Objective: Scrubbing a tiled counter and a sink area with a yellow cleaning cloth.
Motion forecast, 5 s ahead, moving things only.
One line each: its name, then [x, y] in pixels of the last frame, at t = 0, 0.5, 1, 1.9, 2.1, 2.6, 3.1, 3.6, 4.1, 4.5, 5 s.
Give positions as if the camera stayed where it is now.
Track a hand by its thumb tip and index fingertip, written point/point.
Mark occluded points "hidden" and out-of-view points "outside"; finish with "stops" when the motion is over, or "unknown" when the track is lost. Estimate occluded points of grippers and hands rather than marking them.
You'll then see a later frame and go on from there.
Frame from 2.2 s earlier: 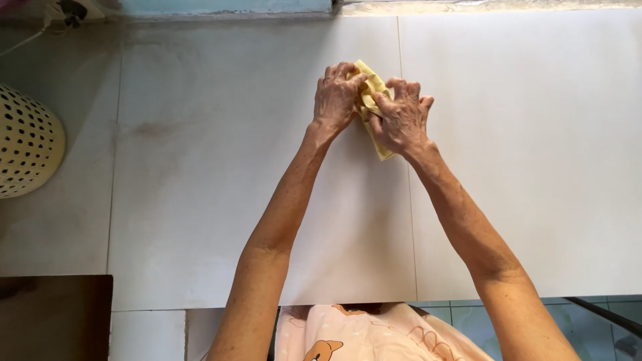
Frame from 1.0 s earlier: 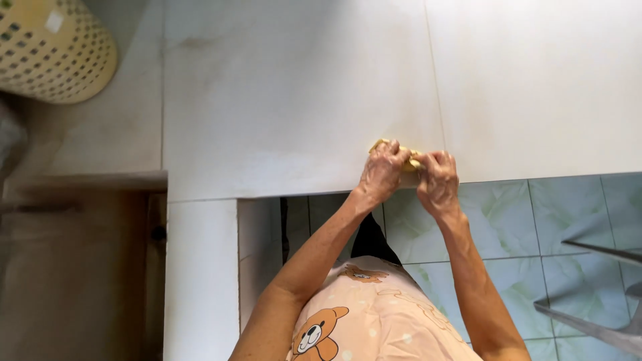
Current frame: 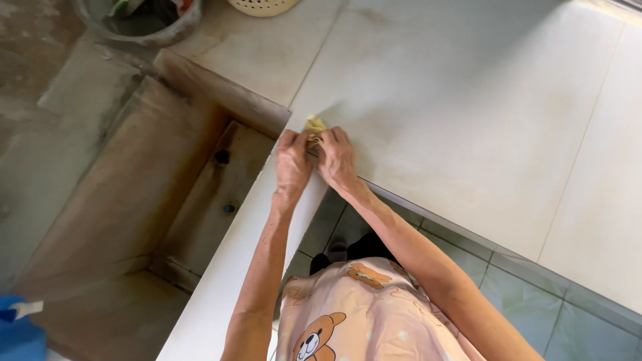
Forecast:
yellow cleaning cloth: [315, 131] [360, 72] outside outside [385, 5] outside outside [270, 48] [360, 7] [371, 25] [348, 120]
left hand: [308, 152]/[313, 132] [344, 94]/[337, 56] outside outside [362, 17]/[376, 8] outside [323, 28]/outside [270, 73]/[268, 47] [339, 23]/[355, 2] [360, 44]/[365, 27] [340, 129]/[339, 127]
right hand: [327, 142]/[324, 135] [371, 69]/[369, 55] [415, 1]/outside outside [404, 22]/[393, 8] outside [355, 11]/outside [287, 62]/[280, 51] [382, 22]/[369, 11] [394, 38]/[385, 24] [372, 130]/[360, 118]

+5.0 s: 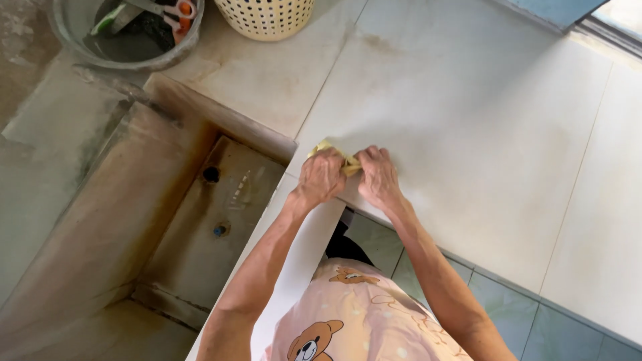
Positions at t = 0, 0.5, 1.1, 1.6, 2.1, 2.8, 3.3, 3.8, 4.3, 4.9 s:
yellow cleaning cloth: [346, 161] [380, 206] [405, 204] [293, 161] [288, 199] [274, 214] [323, 204] [332, 144] [326, 110] [302, 41]
left hand: [338, 170]/[336, 168] [358, 207]/[372, 197] [397, 215]/[404, 207] [276, 186]/[285, 170] [288, 216]/[293, 198] [273, 232]/[277, 210] [298, 212]/[309, 200] [327, 156]/[317, 133] [329, 128]/[331, 112] [324, 51]/[326, 43]
right hand: [370, 171]/[358, 160] [393, 215]/[389, 207] [414, 219]/[416, 208] [311, 166]/[305, 157] [320, 203]/[307, 198] [307, 203]/[295, 199] [334, 214]/[327, 205] [352, 170]/[353, 139] [342, 134]/[342, 125] [332, 60]/[331, 48]

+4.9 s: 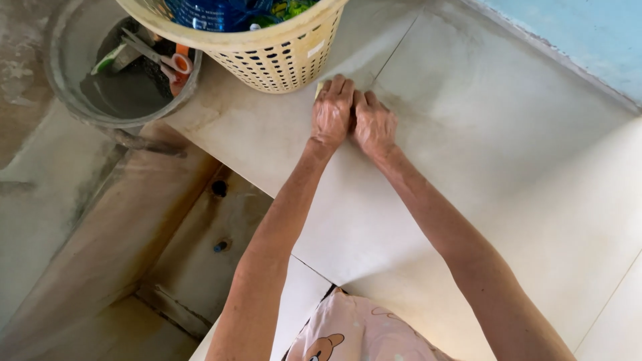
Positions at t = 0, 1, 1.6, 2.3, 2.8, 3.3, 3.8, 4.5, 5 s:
yellow cleaning cloth: [323, 90] [386, 116] [405, 103] [426, 217] [451, 178] [425, 174] [425, 177] [423, 182] [403, 195]
left hand: [348, 100]/[350, 94] [392, 129]/[396, 120] [396, 101]/[400, 91] [408, 188]/[413, 182] [442, 224]/[432, 191] [349, 152]/[346, 143] [352, 195]/[373, 174] [387, 145]/[386, 137] [367, 130]/[356, 114]
right hand: [356, 112]/[356, 100] [397, 142]/[400, 130] [410, 116]/[417, 109] [431, 219]/[430, 226] [478, 206]/[464, 203] [482, 209]/[472, 211] [439, 246]/[456, 228] [480, 190]/[486, 187] [489, 183]/[510, 174]

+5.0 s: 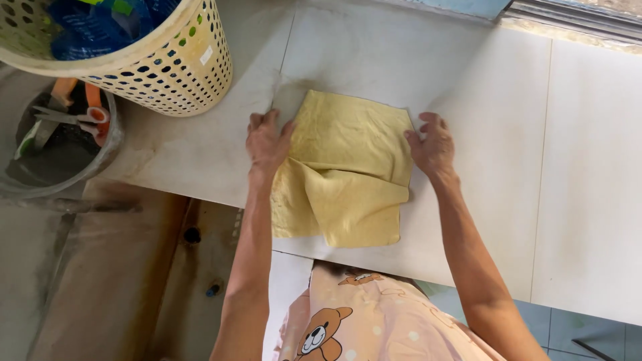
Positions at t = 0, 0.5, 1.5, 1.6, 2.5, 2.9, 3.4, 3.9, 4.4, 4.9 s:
yellow cleaning cloth: [344, 168] [377, 100] [364, 174] [364, 174] [342, 78] [341, 95] [347, 27] outside [342, 77] [325, 187]
left hand: [291, 123]/[277, 113] [317, 23]/[311, 20] [311, 145]/[288, 116] [307, 159]/[284, 131] [277, 95]/[256, 79] [305, 80]/[284, 47] [340, 54]/[326, 22] [347, 13]/outside [345, 110]/[338, 80] [327, 207]/[320, 181]
right hand: [409, 132]/[423, 118] [512, 25]/[517, 18] [438, 170]/[453, 146] [430, 178]/[442, 156] [424, 98]/[427, 93] [376, 86]/[391, 54] [358, 43]/[371, 15] [352, 10]/[352, 0] [358, 99]/[354, 91] [344, 201]/[334, 186]

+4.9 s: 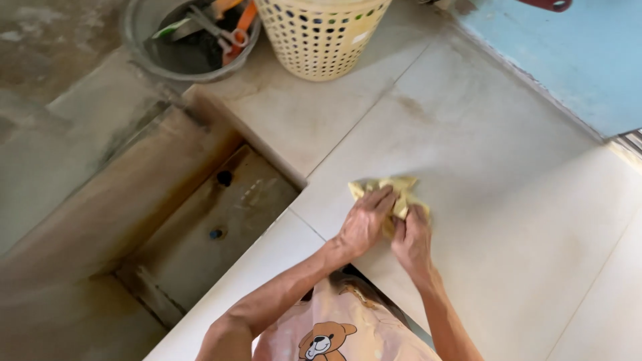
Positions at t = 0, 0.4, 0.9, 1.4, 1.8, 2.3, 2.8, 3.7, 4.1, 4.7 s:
yellow cleaning cloth: [395, 199] [352, 90] [307, 162] [279, 134] [256, 106] [281, 156] [218, 240] [115, 314] [115, 316] [93, 331]
left hand: [385, 217]/[393, 192] [345, 112]/[342, 87] [302, 200]/[294, 181] [259, 156]/[251, 152] [235, 125]/[230, 126] [288, 178]/[282, 172] [179, 255]/[187, 237] [89, 319]/[88, 309] [93, 316]/[89, 309] [65, 340]/[79, 318]
right hand: [402, 220]/[400, 203] [349, 111]/[352, 83] [313, 188]/[302, 174] [276, 167]/[261, 134] [240, 134]/[231, 104] [282, 174]/[271, 174] [236, 200]/[232, 201] outside [57, 308]/[59, 304] [64, 325]/[50, 324]

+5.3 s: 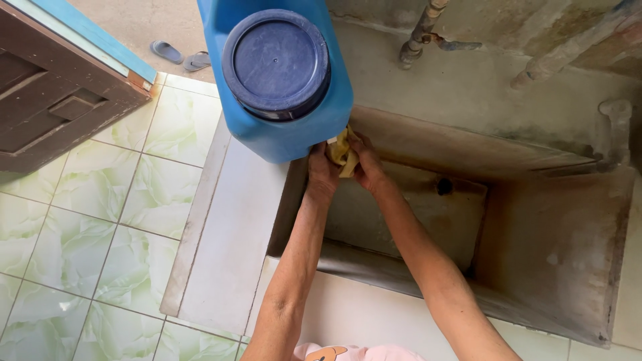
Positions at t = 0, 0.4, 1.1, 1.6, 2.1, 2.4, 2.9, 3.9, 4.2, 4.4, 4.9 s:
left hand: [321, 135]/[329, 130] [337, 143]/[333, 143] [339, 146]/[334, 137] [329, 146]/[326, 131] [327, 142]/[330, 131] [338, 154]/[341, 142] [329, 153]/[327, 139] [324, 143]/[323, 139] [333, 156]/[332, 141] [344, 166]/[330, 131] [334, 161]/[330, 138]
right hand: [354, 138]/[352, 130] [359, 148]/[360, 142] [354, 141]/[345, 137] [346, 156]/[353, 131] [379, 141]/[373, 131] [335, 168]/[336, 125] [348, 124]/[342, 133] [341, 147]/[340, 130] [339, 137]/[342, 133] [338, 138]/[339, 135] [359, 141]/[357, 130]

